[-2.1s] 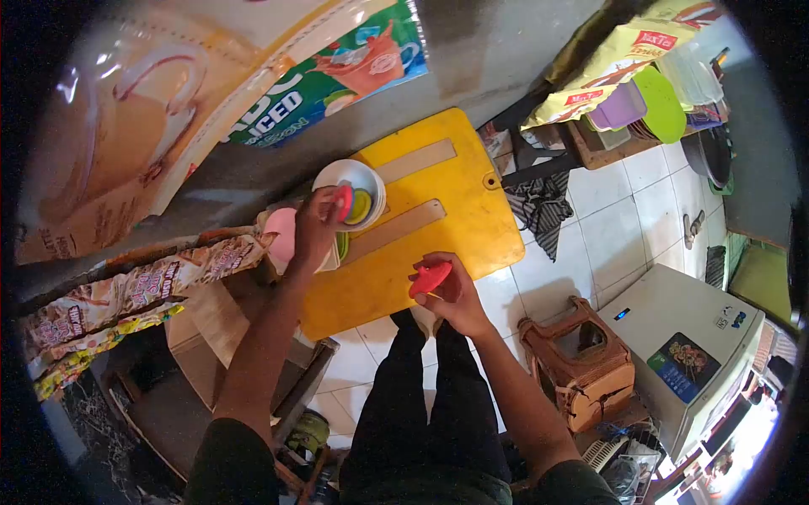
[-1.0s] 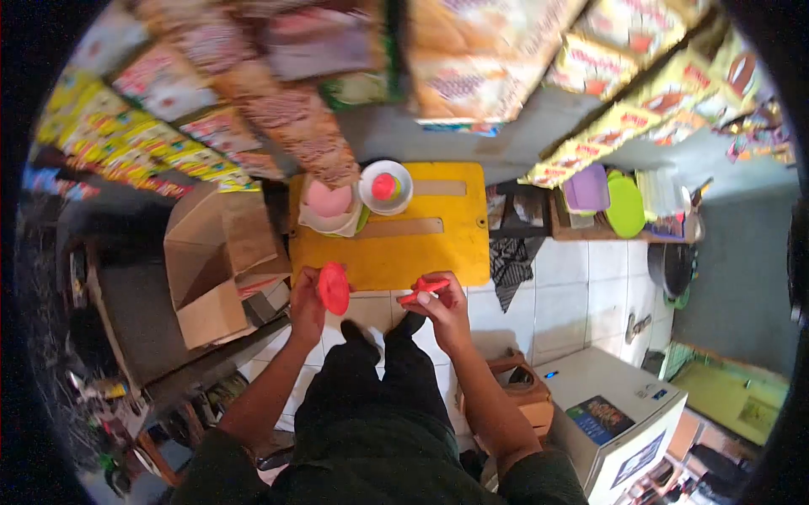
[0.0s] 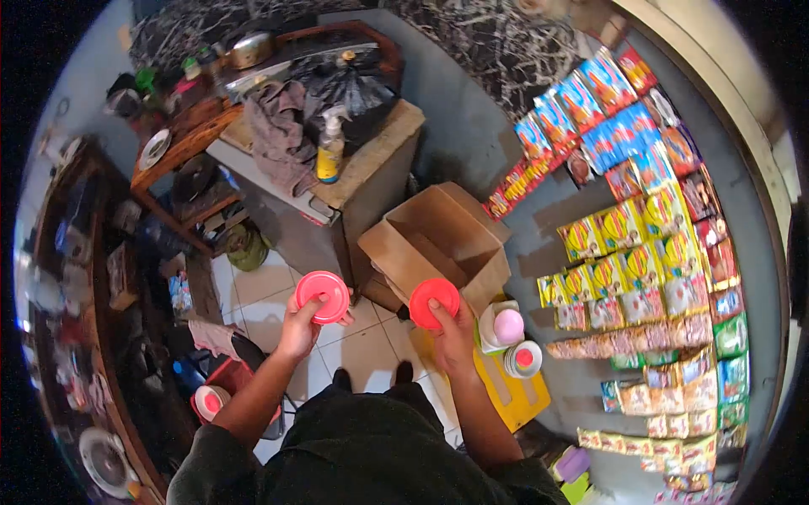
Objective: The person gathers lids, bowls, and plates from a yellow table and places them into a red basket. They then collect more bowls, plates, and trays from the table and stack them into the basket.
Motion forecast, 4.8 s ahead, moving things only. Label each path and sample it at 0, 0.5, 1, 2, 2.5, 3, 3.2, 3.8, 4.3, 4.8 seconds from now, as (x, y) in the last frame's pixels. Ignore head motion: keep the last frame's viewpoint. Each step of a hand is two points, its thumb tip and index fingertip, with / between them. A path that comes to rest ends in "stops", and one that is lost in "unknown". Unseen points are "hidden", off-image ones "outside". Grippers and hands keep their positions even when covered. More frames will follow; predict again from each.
red plastic lid: (434, 304) (406, 283) (268, 395) (181, 417) (169, 397) (171, 402) (179, 395) (200, 373) (197, 381) (205, 403)
red plastic lid: (322, 297) (314, 335) (244, 492) (205, 504) (182, 463) (176, 453) (183, 440) (207, 403) (208, 401) (201, 410)
left hand: (323, 294)/(337, 283) (279, 337)/(311, 306) outside/(224, 470) outside/(194, 489) (177, 470)/(177, 459) (173, 448)/(174, 454) (181, 430)/(180, 442) (213, 401)/(201, 403) (216, 403)/(200, 400) (218, 422)/(206, 424)
right hand: (435, 302)/(438, 287) (417, 268)/(394, 271) (262, 374)/(236, 387) (163, 405)/(168, 424) (152, 388)/(160, 402) (155, 395)/(160, 402) (163, 388)/(169, 394) (188, 372)/(193, 374) (187, 384)/(189, 382) (204, 406)/(194, 403)

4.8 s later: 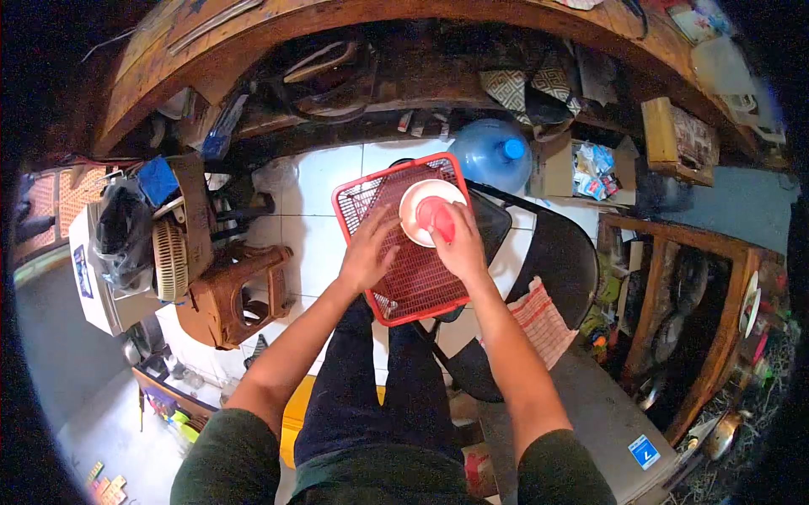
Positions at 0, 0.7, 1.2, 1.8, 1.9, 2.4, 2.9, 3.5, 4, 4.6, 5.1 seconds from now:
left hand: (396, 248)/(400, 218) (410, 262)/(411, 240) (437, 227)/(448, 207) (433, 226)/(452, 207) (432, 227)/(452, 207) (372, 317)/(402, 291) outside/(417, 476) outside outside outside (333, 493)/(338, 496)
right hand: (435, 228)/(449, 202) (437, 221)/(444, 196) (477, 252)/(485, 244) (482, 281)/(486, 273) (479, 286)/(483, 278) (455, 368)/(466, 357) outside outside outside outside (312, 502)/(313, 498)

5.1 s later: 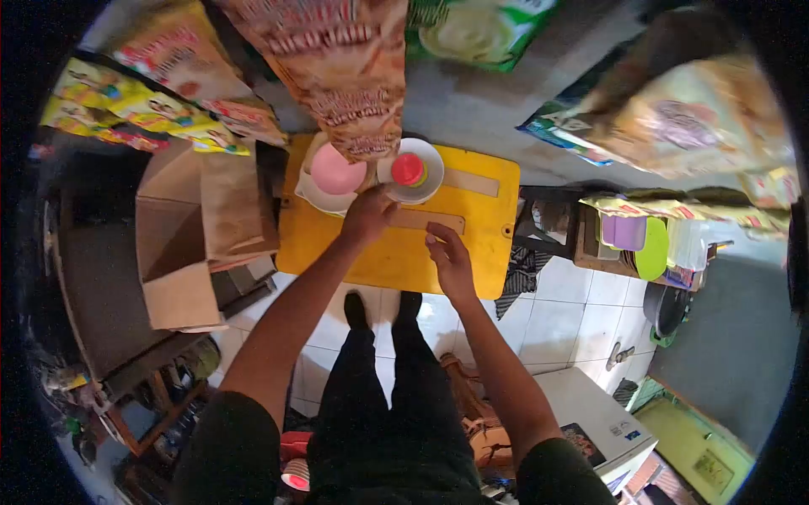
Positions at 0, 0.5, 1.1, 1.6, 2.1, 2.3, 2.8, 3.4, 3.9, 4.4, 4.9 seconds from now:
red plastic lid: (407, 169) (406, 172) (338, 296) (295, 332) (172, 442) (147, 462) (149, 487) outside outside outside outside
blue plastic lid: hidden hidden (399, 178) (396, 217) (214, 403) (152, 430) (124, 442) outside outside outside outside
left hand: (396, 206)/(391, 185) (400, 175)/(396, 165) (333, 303)/(329, 301) (290, 337)/(289, 333) (165, 439)/(166, 418) (137, 461)/(140, 437) (166, 482)/(139, 478) outside outside outside outside
right hand: (429, 240)/(431, 230) (434, 295)/(436, 288) (408, 186)/(406, 172) (403, 217)/(403, 211) (217, 400)/(202, 381) (139, 417)/(141, 413) (139, 449)/(110, 429) outside outside outside outside

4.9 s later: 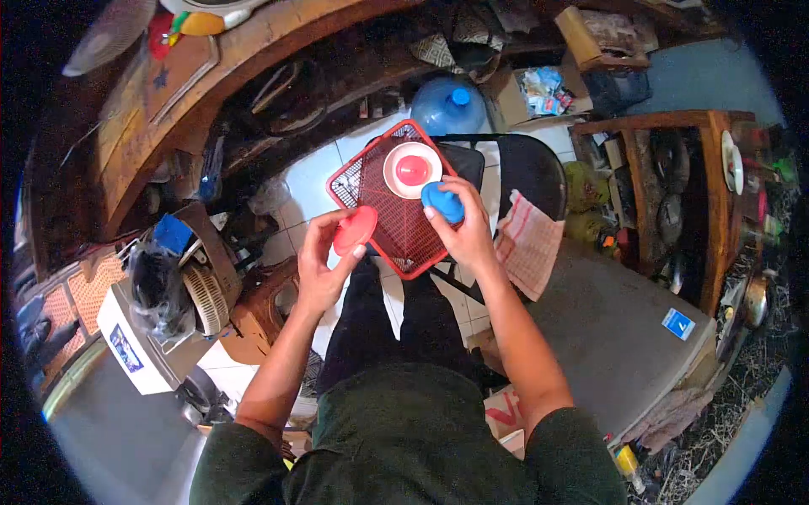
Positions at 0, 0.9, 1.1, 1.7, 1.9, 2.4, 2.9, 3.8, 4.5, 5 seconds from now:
red plastic lid: (355, 231) (360, 182) (398, 171) (416, 171) stops
blue plastic lid: (442, 202) (406, 169) (417, 164) hidden hidden hidden hidden hidden hidden hidden
left hand: (363, 246)/(346, 214) (370, 192)/(355, 170) (403, 184)/(396, 155) (414, 187)/(427, 160) (419, 184)/(428, 154) (415, 186)/(428, 156) (414, 186)/(426, 154) (400, 292)/(400, 237) (269, 365)/(332, 271) (389, 452)/(437, 412)
right hand: (430, 211)/(443, 189) (405, 182)/(409, 156) (422, 181)/(433, 163) (440, 197)/(453, 184) (437, 198)/(449, 186) (438, 204)/(446, 195) (440, 208)/(447, 202) (485, 268)/(485, 251) (452, 407)/(465, 375) (459, 483)/(472, 465)

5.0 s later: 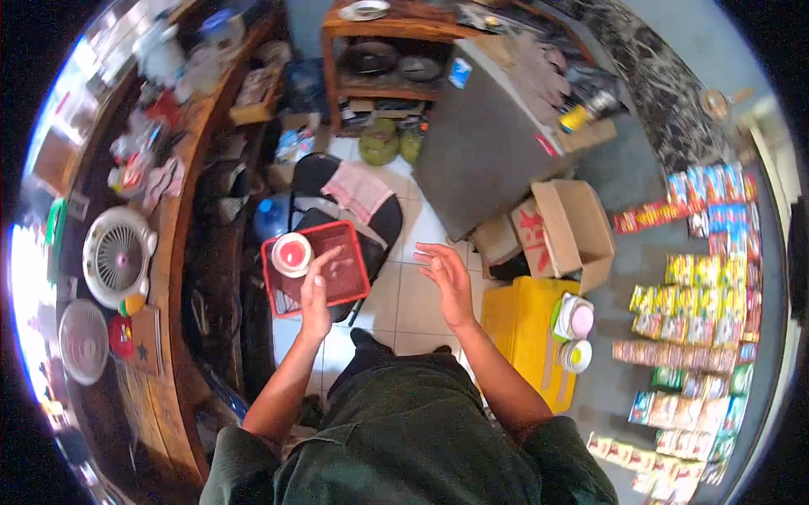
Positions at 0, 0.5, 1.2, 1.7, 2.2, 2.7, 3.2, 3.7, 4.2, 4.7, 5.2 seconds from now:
yellow plastic lid: (576, 356) (576, 356) (576, 356) (576, 356) (578, 360) (584, 346) (532, 341) (529, 342) (552, 323) (545, 320) (579, 334)
blue plastic lid: hidden hidden hidden hidden hidden (587, 359) (575, 354) (576, 367) (600, 358) (602, 371) (621, 362)
left hand: (318, 275)/(338, 250) (512, 317)/(517, 309) (584, 349)/(584, 348) (573, 338)/(573, 335) (578, 363)/(586, 358) (587, 349)/(588, 345) (542, 340)/(540, 338) (542, 332)/(542, 335) (575, 320)/(573, 324) (564, 312)/(568, 312) (600, 317)/(600, 329)
right hand: (436, 260)/(429, 247) (560, 339)/(556, 329) (595, 373)/(592, 370) (575, 365)/(572, 364) (544, 394)/(542, 393) (572, 379)/(573, 378) (574, 355)/(578, 353) (574, 374)/(571, 365) (595, 358)/(587, 348) (596, 373)/(597, 354) (625, 354)/(612, 346)

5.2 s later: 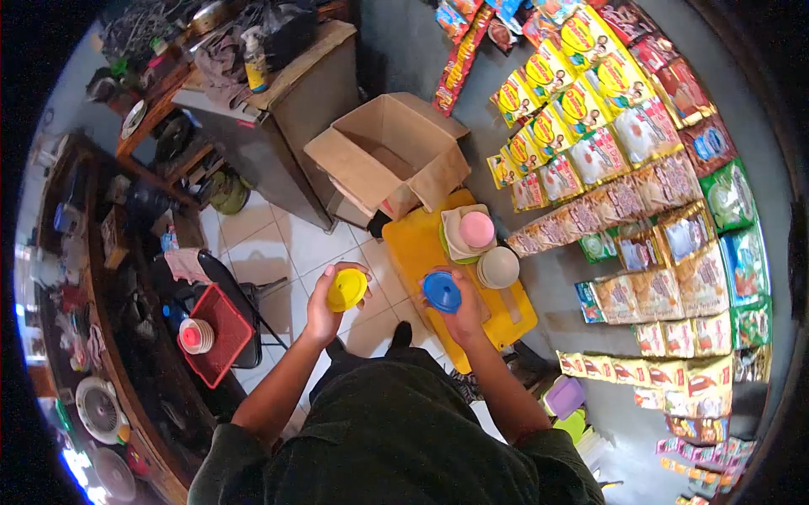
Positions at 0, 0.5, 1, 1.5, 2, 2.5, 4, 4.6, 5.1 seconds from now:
yellow plastic lid: (346, 289) (256, 349) (186, 418) (165, 386) (138, 359) (142, 360) hidden hidden hidden
blue plastic lid: (441, 292) (332, 290) (206, 351) (190, 327) (148, 302) (166, 322) (192, 338) stops
left hand: (327, 264)/(362, 270) (232, 338)/(265, 330) (171, 416)/(190, 402) (154, 384)/(168, 372) (134, 361)/(139, 356) (145, 356)/(141, 355) (183, 358)/(173, 353) (187, 345)/(194, 346) (190, 348)/(194, 349)
right hand: (459, 270)/(431, 271) (328, 266)/(317, 283) (187, 337)/(193, 351) (171, 315)/(177, 329) (133, 296)/(138, 306) (151, 323)/(154, 319) (185, 344)/(176, 335) (194, 317)/(209, 322) (194, 322)/(208, 326)

